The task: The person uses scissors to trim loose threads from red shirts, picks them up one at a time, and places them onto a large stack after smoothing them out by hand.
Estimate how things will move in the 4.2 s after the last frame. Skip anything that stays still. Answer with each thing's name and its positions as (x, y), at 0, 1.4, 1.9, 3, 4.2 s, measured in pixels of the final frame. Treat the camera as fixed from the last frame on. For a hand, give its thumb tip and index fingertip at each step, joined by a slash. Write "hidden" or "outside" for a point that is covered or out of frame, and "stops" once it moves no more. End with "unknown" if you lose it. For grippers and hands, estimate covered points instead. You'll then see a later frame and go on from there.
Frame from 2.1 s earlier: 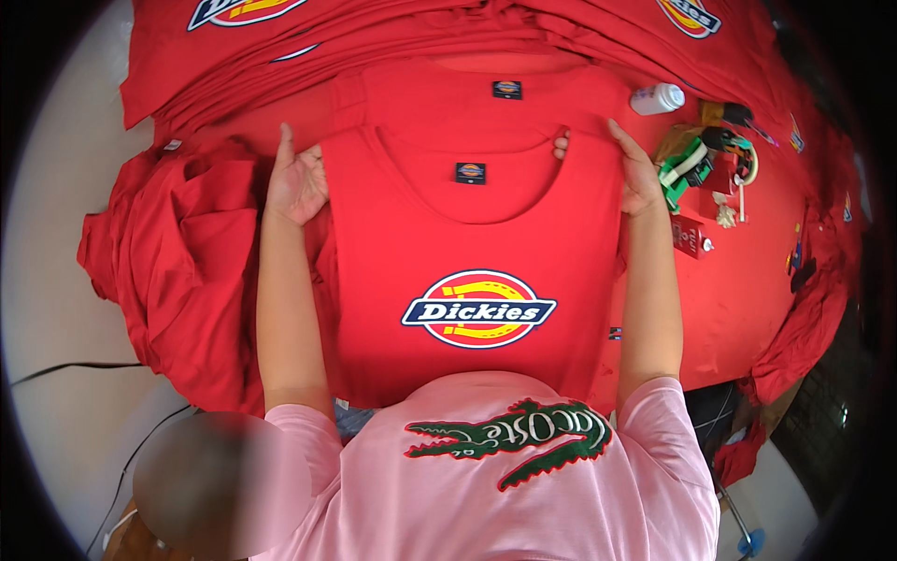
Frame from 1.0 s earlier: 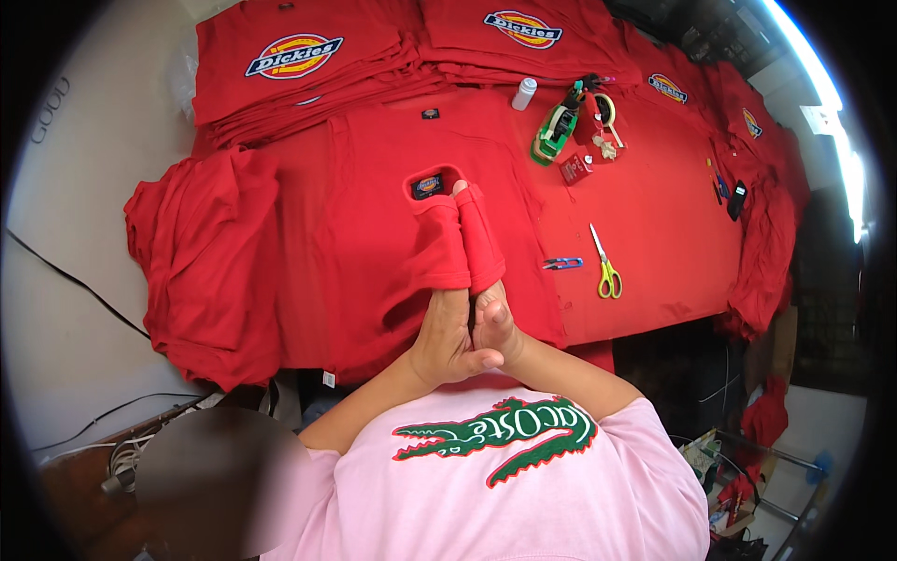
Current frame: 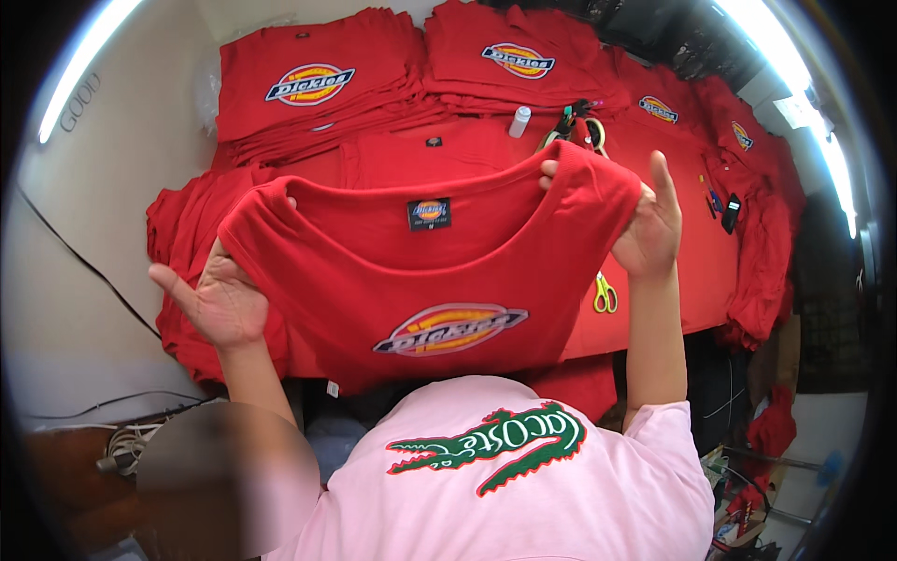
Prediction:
red Dickies sleeveless shirt: (437, 302) (429, 246) (430, 262) (432, 275) (430, 281)
left hand: (154, 270)/(239, 204) (369, 226)/(359, 209) (386, 193)/(353, 163) (335, 358)/(330, 359) (332, 338)/(335, 343)
right hand: (648, 153)/(564, 154) (488, 207)/(487, 182) (458, 172)/(476, 146) (554, 338)/(561, 339) (543, 314)/(551, 317)

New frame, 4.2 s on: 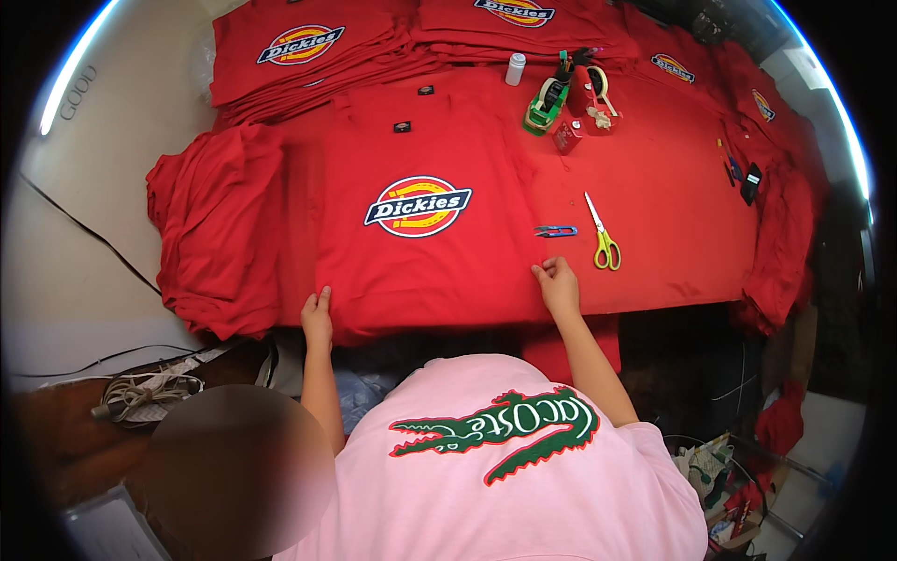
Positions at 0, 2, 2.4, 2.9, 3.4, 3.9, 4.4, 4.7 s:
red Dickies sleeveless shirt: (421, 227) (426, 267) (424, 260) (422, 246) (418, 242) (417, 241) (424, 238) (432, 247)
left hand: (324, 286)/(327, 292) (328, 296)/(326, 290) (327, 234)/(328, 234) (321, 155)/(371, 166) (315, 149)/(368, 164) (304, 153)/(354, 169) (348, 163)/(339, 161) (467, 153)/(481, 158)
right hand: (540, 266)/(549, 270) (526, 283)/(534, 280) (522, 204)/(526, 200) (498, 150)/(486, 162) (519, 137)/(491, 156) (507, 136)/(475, 154) (514, 164)/(509, 167) (513, 206)/(514, 207)

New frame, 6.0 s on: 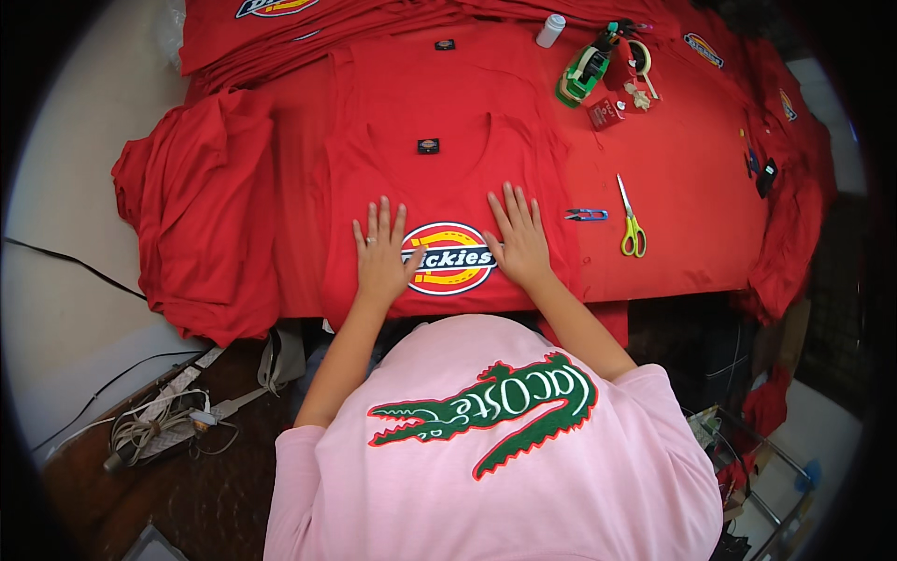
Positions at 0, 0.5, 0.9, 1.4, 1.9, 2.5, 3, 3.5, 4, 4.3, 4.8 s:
red Dickies sleeveless shirt: (446, 236) (442, 232) (439, 228) (439, 231) (456, 322) outside outside outside stops
red Dickies sleeveless shirt, initially inside out: (439, 87) (439, 87) (439, 87) (439, 87) (439, 87) (439, 87) (439, 87) (439, 87) (448, 176) stops
left hand: (421, 245)/(398, 205) (356, 315)/(327, 296) (330, 292)/(324, 293) (329, 299)/(328, 298) (260, 374)/(254, 342) unknown
right hand: (488, 230)/(501, 190) (559, 291)/(572, 267) (553, 284)/(560, 285) (567, 286)/(566, 284) (657, 301)/(646, 293) unknown

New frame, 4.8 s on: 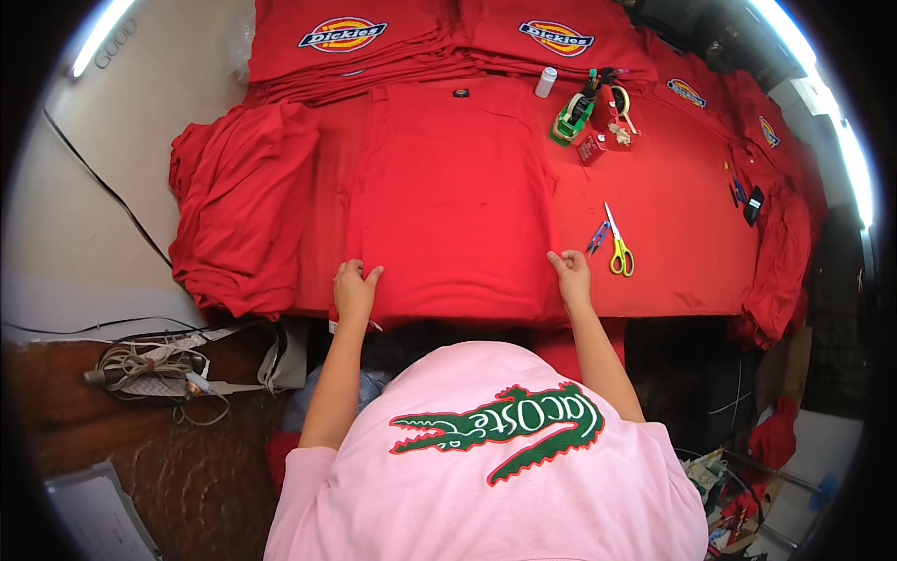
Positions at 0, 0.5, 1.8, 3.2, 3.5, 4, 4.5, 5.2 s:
red Dickies sleeveless shirt, initially inside out: (454, 208) (476, 227) (438, 114) (613, 243) (600, 205) (427, 304) (445, 315) (442, 326)
left hand: (371, 265)/(362, 268) (336, 345)/(342, 345) (375, 219)/(388, 217) unknown
right hand: (553, 251)/(559, 260) (560, 331)/(570, 333) (521, 219)/(531, 218) (552, 187)/(536, 184) (585, 229)/(575, 215) (625, 187)/(580, 185) (610, 157)/(566, 145) (645, 189)/(593, 187)

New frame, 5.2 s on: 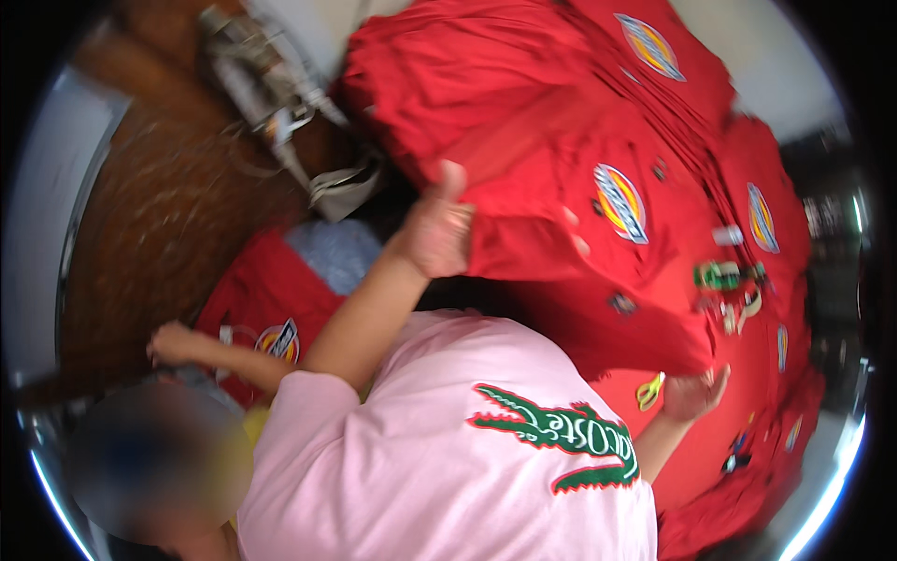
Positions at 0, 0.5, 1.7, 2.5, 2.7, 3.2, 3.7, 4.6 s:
red Dickies sleeveless shirt, initially inside out: (589, 311) (601, 283) (585, 238) (608, 229) (607, 200) (608, 207) (610, 210) (621, 217)
left hand: (435, 158)/(547, 207) (494, 69)/(578, 142) (488, 165)/(489, 164) (549, 118)/(539, 118) (593, 100)/(589, 88) (544, 249)/(556, 210) (448, 152)/(430, 134) (562, 145)/(568, 135)
right hand: (726, 374)/(704, 337) (715, 380)/(702, 343) (634, 345)/(632, 341) (688, 336)/(685, 345) (722, 298)/(722, 293) (591, 324)/(610, 309) (602, 313)/(608, 306) (712, 339)/(704, 312)

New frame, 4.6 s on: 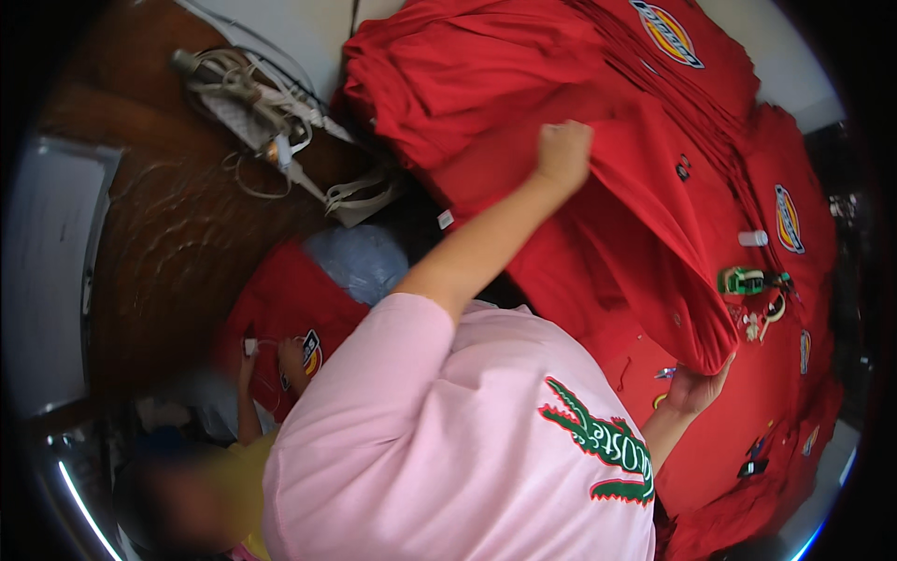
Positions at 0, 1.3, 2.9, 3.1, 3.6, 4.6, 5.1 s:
red Dickies sleeveless shirt, initially inside out: (638, 224) (622, 239) (619, 245) (594, 244) (580, 270) (759, 394) (619, 364)
left hand: (573, 146)/(580, 135) (521, 131)/(534, 152) (602, 197)/(662, 199) (560, 216)/(570, 215) (580, 145)/(604, 152) outside (430, 128)/(449, 109)
right hand: (731, 353)/(723, 324) (708, 351)/(703, 329) (645, 287)/(643, 270) (699, 298)/(693, 276) (679, 395)/(691, 377) unknown

